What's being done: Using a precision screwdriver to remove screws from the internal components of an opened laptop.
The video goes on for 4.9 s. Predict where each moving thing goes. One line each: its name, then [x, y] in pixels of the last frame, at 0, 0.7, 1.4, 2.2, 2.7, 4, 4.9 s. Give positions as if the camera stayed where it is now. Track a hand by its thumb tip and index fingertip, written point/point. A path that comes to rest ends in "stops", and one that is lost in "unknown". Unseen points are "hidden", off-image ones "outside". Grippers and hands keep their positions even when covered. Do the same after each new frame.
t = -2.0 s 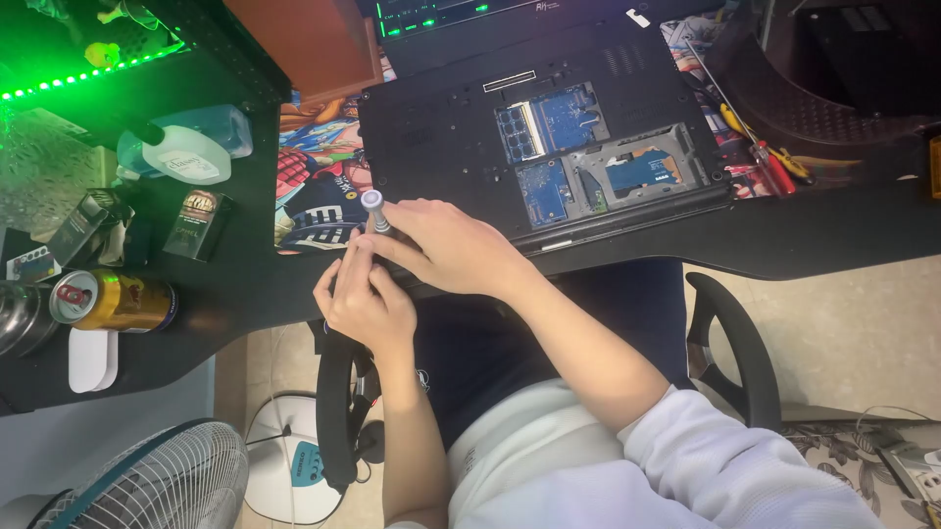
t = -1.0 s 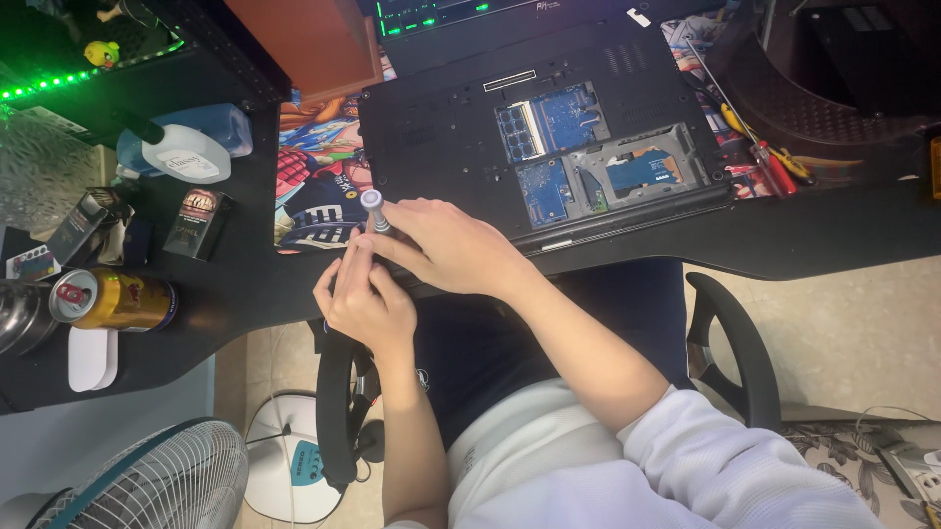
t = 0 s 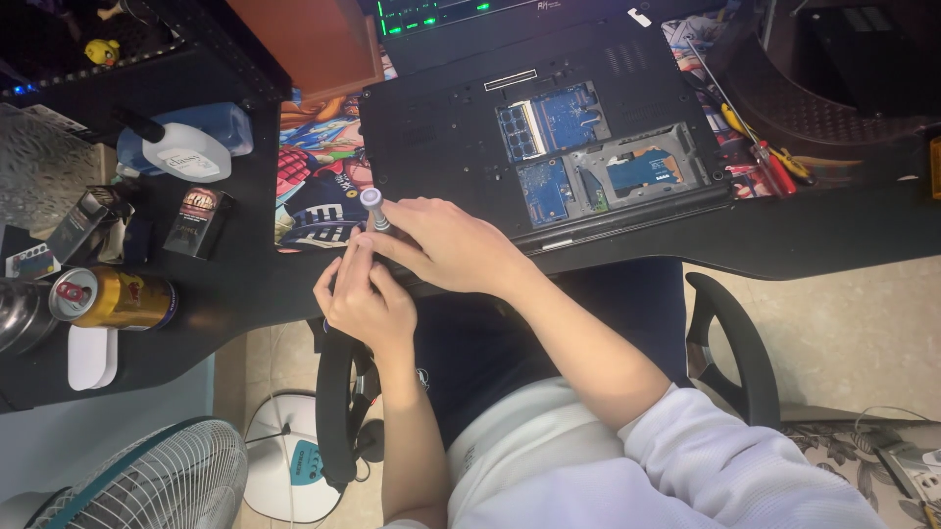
silver precision screwdriver: [378, 217] [376, 222] [403, 222] [382, 243] [384, 239] stops
left hand: [368, 264]/[372, 239] [368, 263]/[372, 238] [366, 263]/[379, 231] [359, 298]/[366, 233] [317, 295]/[344, 277] [366, 253]/[377, 225] [368, 254]/[378, 226]
right hand: [364, 242]/[396, 250] [365, 235]/[400, 251] [384, 239]/[389, 245] [365, 271]/[402, 264] [363, 265]/[402, 263] [371, 263]/[412, 264] [371, 264]/[412, 265]

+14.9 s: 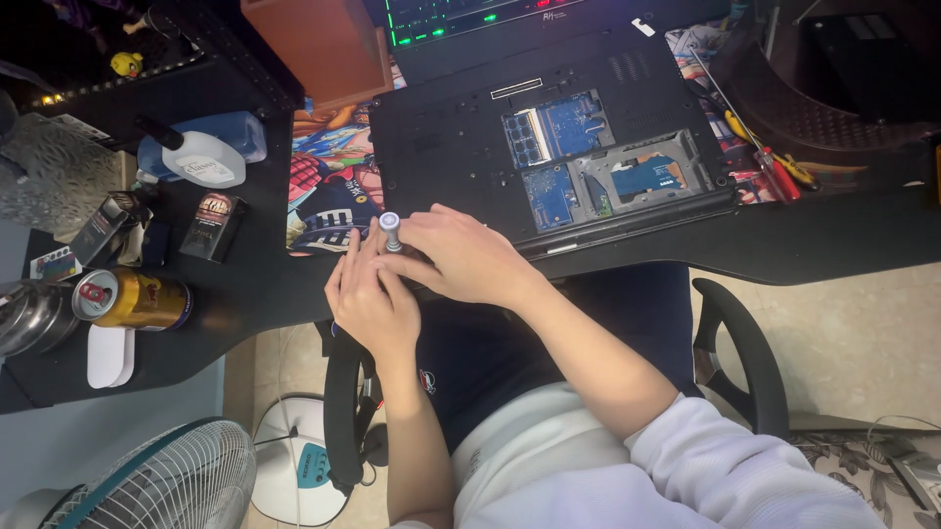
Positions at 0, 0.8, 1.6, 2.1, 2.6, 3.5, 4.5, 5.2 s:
silver precision screwdriver: [393, 240] [392, 240] [391, 240] [393, 239] [470, 171] [431, 204] stops
right hand: [380, 267]/[419, 267] [379, 269]/[419, 269] [380, 268]/[417, 267] [375, 267]/[414, 269] [439, 183]/[439, 189] [414, 221]/[410, 223] stops

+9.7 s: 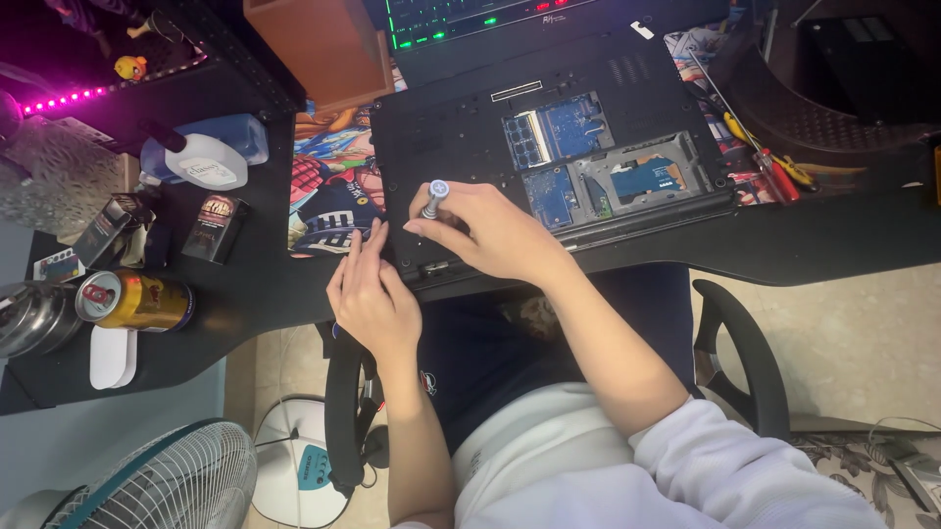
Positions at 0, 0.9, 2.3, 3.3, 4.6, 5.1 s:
silver precision screwdriver: [431, 209] [431, 208] [431, 208] [431, 210] [512, 178] [507, 183]
right hand: [411, 224]/[410, 228] [413, 223]/[410, 224] [413, 223]/[411, 225] [411, 226]/[408, 226] [487, 185]/[485, 191] [489, 197]/[486, 200]

